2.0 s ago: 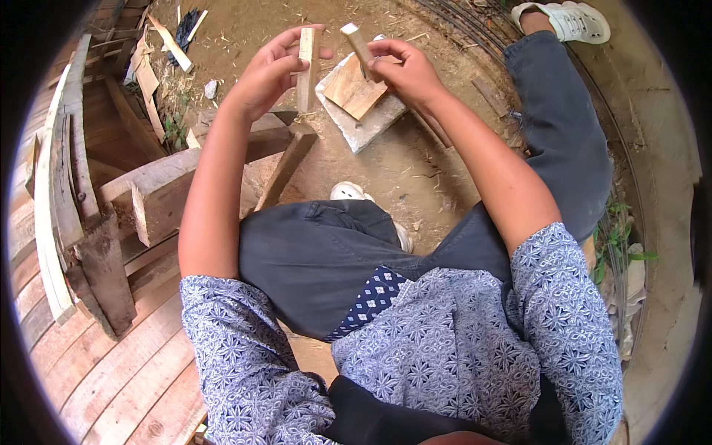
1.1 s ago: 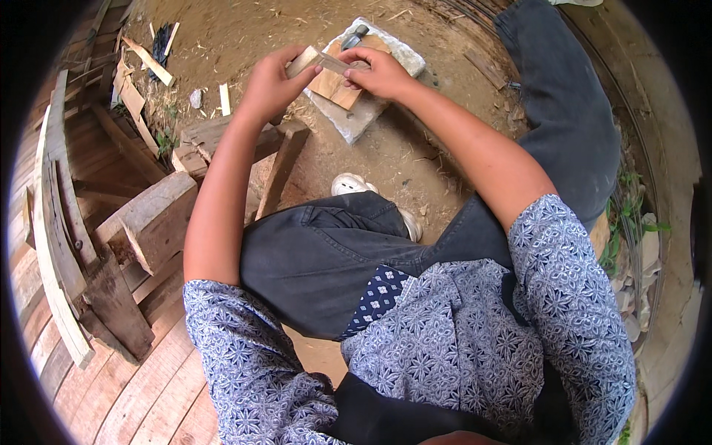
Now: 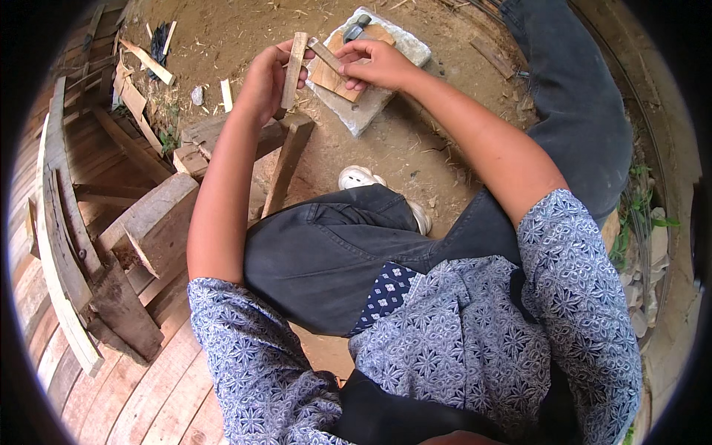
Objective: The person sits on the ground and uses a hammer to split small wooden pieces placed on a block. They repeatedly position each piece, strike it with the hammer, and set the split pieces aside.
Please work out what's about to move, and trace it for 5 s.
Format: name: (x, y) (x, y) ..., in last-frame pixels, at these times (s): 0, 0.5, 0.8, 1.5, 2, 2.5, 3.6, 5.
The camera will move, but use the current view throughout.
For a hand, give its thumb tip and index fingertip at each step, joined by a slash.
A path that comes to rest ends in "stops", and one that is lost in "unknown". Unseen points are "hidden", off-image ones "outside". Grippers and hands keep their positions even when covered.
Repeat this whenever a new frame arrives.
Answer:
pale short wooden stick: (294, 71) (328, 52) (348, 58) (346, 64) (343, 67) (343, 67) (353, 69) (345, 70)
greyish short wooden stick: (329, 58) (352, 21) (357, 28) (360, 38) (357, 39) (357, 40) (368, 36) (367, 38)
left hand: (289, 46)/(311, 43) (320, 55)/(317, 36) (337, 67)/(332, 49) (341, 66)/(334, 49) (341, 64)/(329, 46) (340, 63)/(327, 47) (342, 58)/(336, 44) (338, 66)/(330, 54)
right hand: (340, 68)/(334, 58) (365, 33)/(355, 17) (371, 36)/(360, 18) (376, 47)/(365, 27) (372, 47)/(359, 28) (374, 50)/(359, 31) (530, 93)/(534, 97) outside

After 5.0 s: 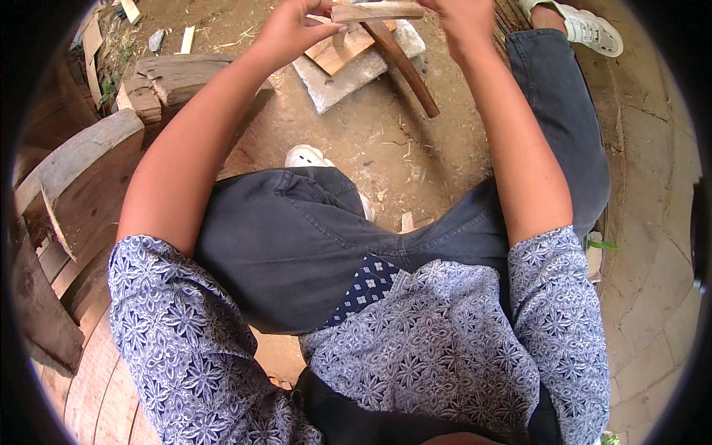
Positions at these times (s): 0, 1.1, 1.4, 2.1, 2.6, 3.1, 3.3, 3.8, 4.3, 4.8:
pale short wooden stick: (339, 37) (338, 25) (337, 25) (335, 25) stops
greyish short wooden stick: (377, 12) (355, 5) (354, 4) (354, 4) (354, 4) (347, 5) (353, 2) stops
left hand: (335, 30)/(331, 16) (339, 19)/(333, 9) (338, 19)/(330, 8) (323, 9)/(324, 3) (324, 8)/(320, 4) outside outside (324, 4)/outside stops
right hand: outside (346, 2)/outside (343, 3)/outside (334, 2)/outside (353, 13)/outside (346, 8)/outside (346, 11)/(344, 1) (349, 11)/(345, 2) (348, 8)/outside (349, 9)/outside

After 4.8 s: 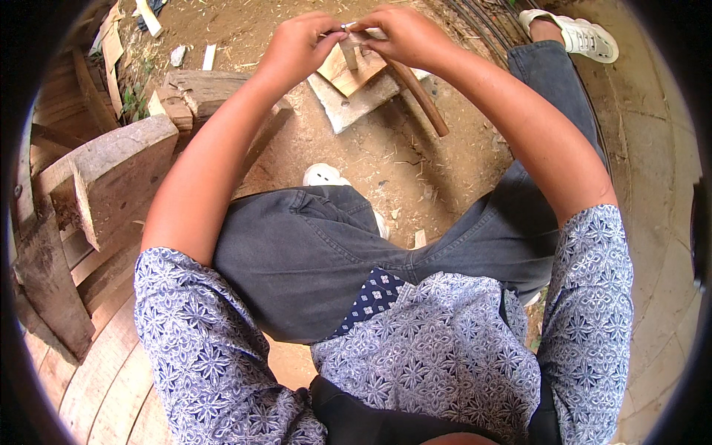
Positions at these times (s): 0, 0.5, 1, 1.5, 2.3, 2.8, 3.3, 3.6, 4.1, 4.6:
greyish short wooden stick: (369, 36) (368, 36) (371, 36) (371, 34) (369, 33) (389, 31) (379, 28) (386, 33) (383, 33) (380, 33)
claw hammer with wooden handle: (419, 93) (419, 93) (419, 93) (419, 93) (419, 93) (419, 93) (440, 41) (430, 17) (409, 38) (395, 60)
right hand: (364, 43)/(360, 34) (361, 42)/(355, 31) (363, 43)/(352, 27) (362, 41)/(354, 25) (362, 44)/(352, 27) (428, 56)/(448, 33) (434, 73)/(437, 74) (465, 81)/(449, 89) (452, 117)/(435, 106) (430, 122)/(420, 109)

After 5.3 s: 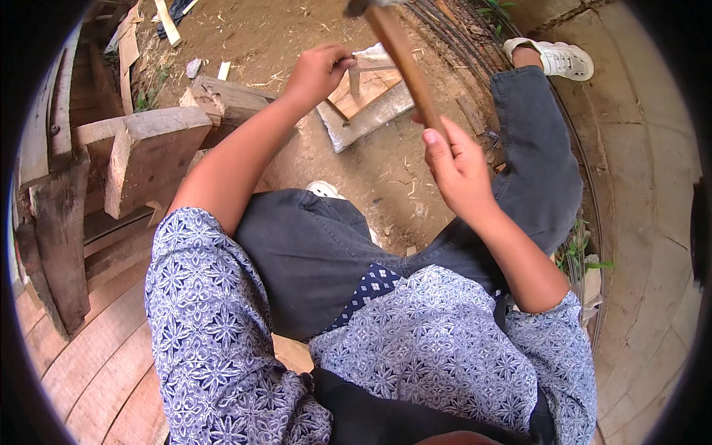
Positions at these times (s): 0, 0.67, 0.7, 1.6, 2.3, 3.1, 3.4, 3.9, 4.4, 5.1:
greyish short wooden stick: (380, 63) (381, 65) (381, 65) (382, 61) (380, 61) (388, 68) (403, 63) (377, 67) (380, 76) (380, 73)
claw hammer with wooden handle: (407, 69) (416, 69) (415, 67) (409, 77) (419, 72) (413, 39) (437, 32) (426, 44) (443, 31) (437, 32)
left hand: (352, 61)/(350, 54) (351, 63)/(348, 59) (352, 63)/(349, 59) (351, 60)/(349, 56) (352, 62)/(349, 56) (359, 66)/(352, 39) (364, 75)/(356, 54) (377, 65)/(373, 57) (384, 83)/(376, 71) (384, 81)/(377, 70)
right hand: (425, 134)/(416, 124) (424, 134)/(416, 126) (422, 137)/(415, 129) (427, 139)/(416, 132) (430, 129)/(420, 126) (410, 77)/(413, 67) (420, 75)/(429, 68) (388, 84)/(406, 82) (398, 52)/(416, 47) (396, 54)/(409, 50)

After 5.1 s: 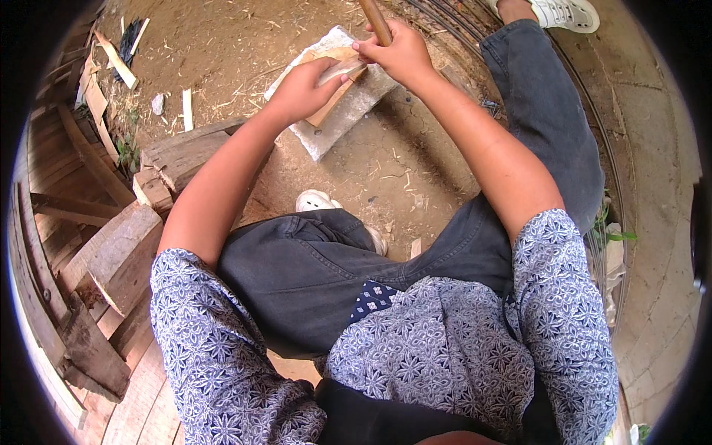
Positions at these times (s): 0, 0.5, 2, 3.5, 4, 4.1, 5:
greyish short wooden stick: (342, 69) (341, 70) (317, 64) (322, 58) (323, 59) (325, 56) (329, 58)
claw hammer with wooden handle: (375, 20) (370, 20) (395, 24) (362, 61) (360, 49) (356, 57) (355, 60)
left hand: (346, 78)/(338, 66) (344, 78)/(335, 65) (321, 60)/(317, 44) (326, 52)/(323, 50) stops
right hand: (352, 45)/(367, 35) (352, 47)/(367, 33) (371, 43)/(383, 45) (384, 107)/(384, 78) (378, 99)/(376, 63) (376, 104)/(375, 70) (378, 111)/(377, 75)

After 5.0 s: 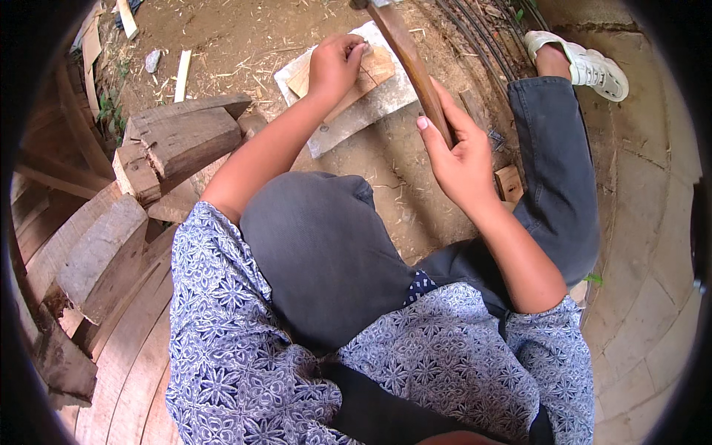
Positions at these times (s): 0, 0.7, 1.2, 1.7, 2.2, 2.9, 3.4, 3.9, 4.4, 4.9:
pale short wooden stick: (318, 101) (318, 101) (318, 101) (318, 101) (318, 101) (318, 101) (318, 101) (318, 101) (327, 91) (336, 83)
greyish short wooden stick: (363, 51) (358, 54) (357, 54) (359, 56) (359, 56) (356, 61) (358, 58) (356, 39) (379, 51) (389, 48)
claw hammer with wooden handle: (411, 65) (403, 76) (411, 71) (415, 72) (415, 69) (416, 69) (404, 74) (424, 86) (438, 55) (433, 45)
left hand: (362, 48)/(358, 44) (366, 63)/(351, 31) (366, 63)/(351, 32) (366, 65)/(352, 35) (365, 65)/(350, 34) (364, 68)/(347, 35) (364, 65)/(347, 30) (361, 44)/(353, 36) (359, 38)/(386, 33) (345, 92)/(341, 66)
right hand: (421, 124)/(427, 86) (419, 126)/(422, 89) (422, 124)/(427, 90) (424, 126)/(428, 90) (425, 125)/(429, 90) (431, 123)/(435, 89) (420, 121)/(421, 90) (419, 104)/(412, 114) (392, 70)/(394, 53) (388, 72)/(405, 56)

